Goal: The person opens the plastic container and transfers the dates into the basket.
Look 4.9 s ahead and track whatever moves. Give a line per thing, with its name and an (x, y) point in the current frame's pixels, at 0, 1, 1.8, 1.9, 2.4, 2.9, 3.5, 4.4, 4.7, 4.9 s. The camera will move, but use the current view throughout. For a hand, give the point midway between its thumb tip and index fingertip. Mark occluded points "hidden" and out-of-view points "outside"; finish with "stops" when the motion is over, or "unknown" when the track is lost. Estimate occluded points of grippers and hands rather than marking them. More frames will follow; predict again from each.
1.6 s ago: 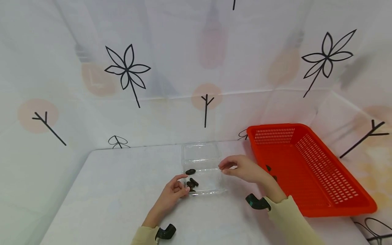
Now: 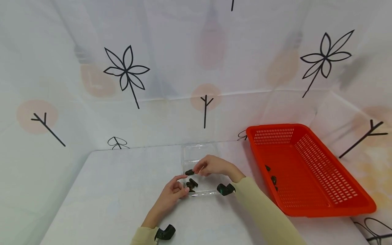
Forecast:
dark oval date: (194, 182) (194, 182) (193, 183) (193, 183) (195, 182) (198, 178) (202, 173) (225, 165) (239, 162) (250, 161)
right hand: (202, 174) (198, 184) (199, 185) (199, 185) (200, 183) (203, 179) (206, 173) (229, 165) (245, 162) (256, 161)

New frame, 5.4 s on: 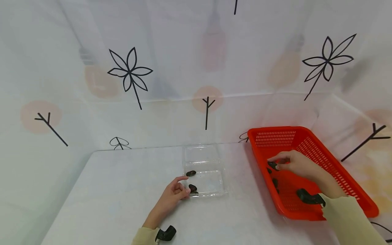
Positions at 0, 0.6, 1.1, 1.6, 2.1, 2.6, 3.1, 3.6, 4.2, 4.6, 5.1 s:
dark oval date: (273, 165) (282, 173) (284, 174) (285, 187) stops
right hand: (278, 167) (287, 173) (290, 174) (289, 174) (290, 171) (288, 169) (281, 167) (272, 168) (258, 173) (246, 177) (234, 180)

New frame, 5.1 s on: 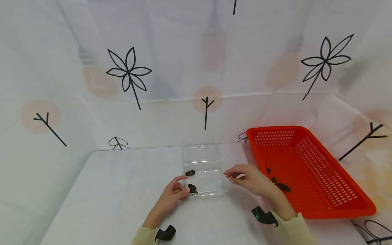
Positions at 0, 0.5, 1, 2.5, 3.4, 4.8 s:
dark oval date: (192, 186) (192, 186) (192, 186) (192, 186) (193, 188) (202, 177)
right hand: (233, 179) (220, 181) (208, 178) (198, 188) (200, 189) (205, 178)

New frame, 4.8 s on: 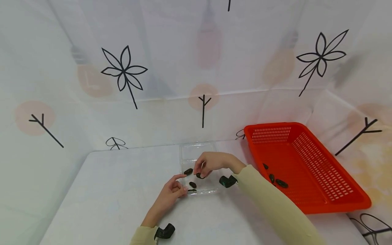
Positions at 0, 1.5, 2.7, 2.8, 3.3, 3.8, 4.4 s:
dark oval date: (200, 176) (230, 168) (265, 162) (268, 162) (279, 162) (284, 162) (287, 162)
right hand: (204, 176) (235, 168) (271, 161) (274, 161) (286, 161) (289, 160) (293, 161)

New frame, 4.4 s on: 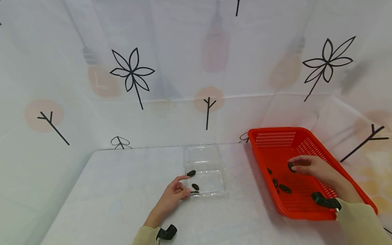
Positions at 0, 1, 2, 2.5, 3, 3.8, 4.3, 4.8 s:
dark oval date: (291, 167) (274, 173) stops
right hand: (297, 166) (293, 164) (271, 167) (255, 171) (238, 176) (218, 175) (211, 175) (206, 177)

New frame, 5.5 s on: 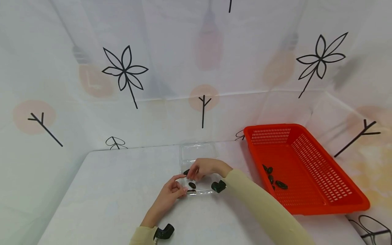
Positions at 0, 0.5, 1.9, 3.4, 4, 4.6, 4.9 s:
dark oval date: (192, 185) (192, 185) (194, 187) (193, 177) (195, 176) (198, 176) (200, 175)
right hand: (198, 180) (198, 185) (200, 187) (200, 178) (202, 177) (204, 178) (206, 176)

